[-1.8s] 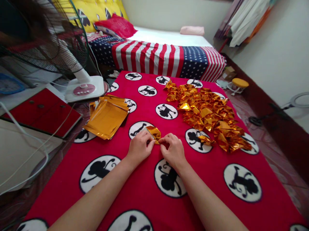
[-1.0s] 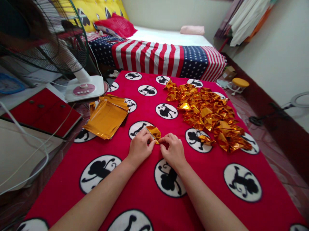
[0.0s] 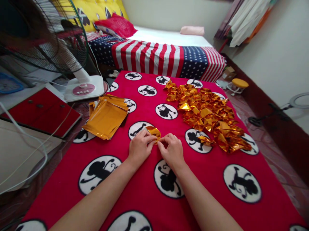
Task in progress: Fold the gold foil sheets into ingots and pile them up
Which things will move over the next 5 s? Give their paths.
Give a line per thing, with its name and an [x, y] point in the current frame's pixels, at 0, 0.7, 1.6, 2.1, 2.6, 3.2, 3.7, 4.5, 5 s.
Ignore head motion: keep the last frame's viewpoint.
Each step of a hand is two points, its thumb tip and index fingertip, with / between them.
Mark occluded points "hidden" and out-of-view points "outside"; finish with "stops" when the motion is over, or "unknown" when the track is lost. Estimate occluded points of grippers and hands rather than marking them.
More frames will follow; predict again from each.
folded gold foil ingot: [154, 133] [154, 134] [153, 139] [154, 140] [154, 139] [154, 139] [154, 139] [154, 138] [154, 135]
left hand: [154, 140]/[157, 139] [150, 139]/[156, 139] [146, 142]/[147, 137] [147, 140]/[149, 136] [147, 141]/[152, 140] [148, 139]/[153, 140] [146, 146]/[153, 142] [148, 141]/[152, 140] [149, 138]/[151, 140]
right hand: [159, 142]/[159, 143] [159, 142]/[156, 143] [166, 138]/[162, 140] [162, 140]/[162, 141] [162, 140]/[160, 140] [162, 138]/[159, 139] [164, 144]/[158, 141] [163, 143]/[158, 139] [161, 137]/[160, 138]

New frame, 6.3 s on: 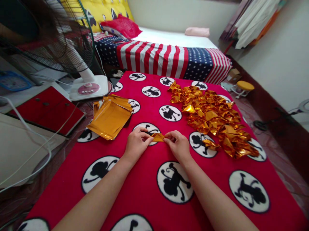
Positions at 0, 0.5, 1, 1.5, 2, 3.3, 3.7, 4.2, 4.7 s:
folded gold foil ingot: [158, 137] [158, 138] [158, 138] [159, 140] [159, 143] [162, 148] [158, 137] stops
left hand: [152, 137]/[152, 138] [151, 138]/[150, 136] [152, 138]/[152, 138] [154, 139]/[154, 138] [157, 139]/[157, 141] [161, 143]/[159, 148] [153, 134]/[154, 140] [153, 134]/[153, 140] [155, 137]/[154, 143]
right hand: [165, 139]/[165, 138] [165, 139]/[165, 137] [165, 141]/[165, 141] [165, 140]/[164, 144] [163, 141]/[162, 143] [163, 142]/[162, 145] [165, 142]/[165, 141] [165, 140]/[164, 145] [164, 141]/[162, 141]

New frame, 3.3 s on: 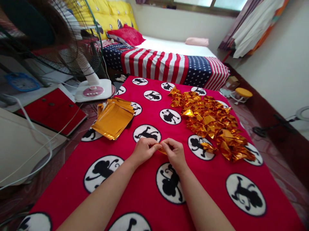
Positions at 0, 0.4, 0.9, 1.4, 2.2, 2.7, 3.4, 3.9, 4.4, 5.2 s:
folded gold foil ingot: [162, 149] [158, 138] [158, 139] [159, 140] [160, 143] [160, 141] [160, 140] [161, 140] [159, 141] [158, 141]
left hand: [160, 144]/[159, 149] [153, 135]/[154, 141] [153, 136]/[153, 141] [155, 138]/[154, 144] [156, 142]/[159, 141] [156, 140]/[158, 137] [157, 142]/[159, 136] [153, 140]/[158, 136] [156, 140]/[158, 139] [150, 141]/[150, 143]
right hand: [163, 143]/[162, 146] [165, 143]/[165, 142] [165, 142]/[164, 146] [164, 142]/[162, 142] [166, 144]/[163, 141] [166, 141]/[166, 140] [165, 142]/[164, 137] [162, 144]/[162, 137] [163, 142]/[161, 140] [167, 144]/[164, 148]

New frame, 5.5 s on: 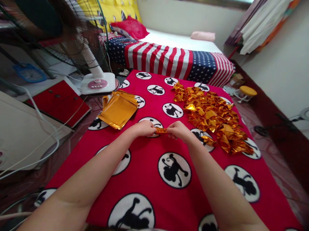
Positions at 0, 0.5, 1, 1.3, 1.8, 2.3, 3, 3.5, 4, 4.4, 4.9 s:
folded gold foil ingot: [161, 131] [161, 131] [162, 129] [162, 129] [161, 129] [161, 130] [161, 129] [161, 128] [162, 127] [162, 128] [162, 123]
left hand: [154, 132]/[151, 136] [154, 132]/[152, 135] [155, 131]/[153, 134] [156, 129]/[153, 134] [156, 128]/[153, 134] [156, 129]/[153, 134] [155, 130]/[153, 134] [156, 129]/[154, 131] [158, 131]/[154, 130] [157, 130]/[152, 128] [157, 121]/[156, 127]
right hand: [167, 132]/[168, 136] [169, 132]/[170, 136] [169, 131]/[170, 134] [169, 131]/[169, 135] [170, 132]/[170, 135] [169, 131]/[168, 134] [168, 130]/[168, 132] [168, 129]/[168, 131] [167, 128]/[169, 129] [167, 128]/[169, 128] [168, 121]/[168, 123]

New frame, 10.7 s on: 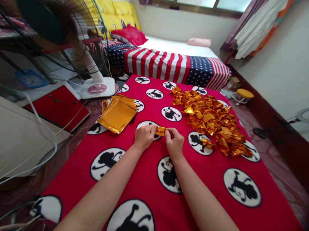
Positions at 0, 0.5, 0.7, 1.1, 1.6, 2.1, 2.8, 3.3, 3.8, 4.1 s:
left hand: [156, 126]/[156, 131] [157, 128]/[156, 133] [157, 127]/[155, 133] [156, 127]/[155, 132] [155, 127]/[155, 125] [154, 127]/[157, 129] [151, 126]/[153, 126] [154, 129]/[154, 128] [155, 126]/[154, 128] [161, 134]/[160, 126]
right hand: [167, 131]/[165, 131] [167, 131]/[165, 132] [167, 131]/[165, 132] [168, 131]/[166, 130] [168, 130]/[169, 129] [170, 132]/[171, 129] [165, 136]/[168, 129] [168, 133]/[169, 125] [170, 129]/[168, 135] [171, 129]/[168, 132]

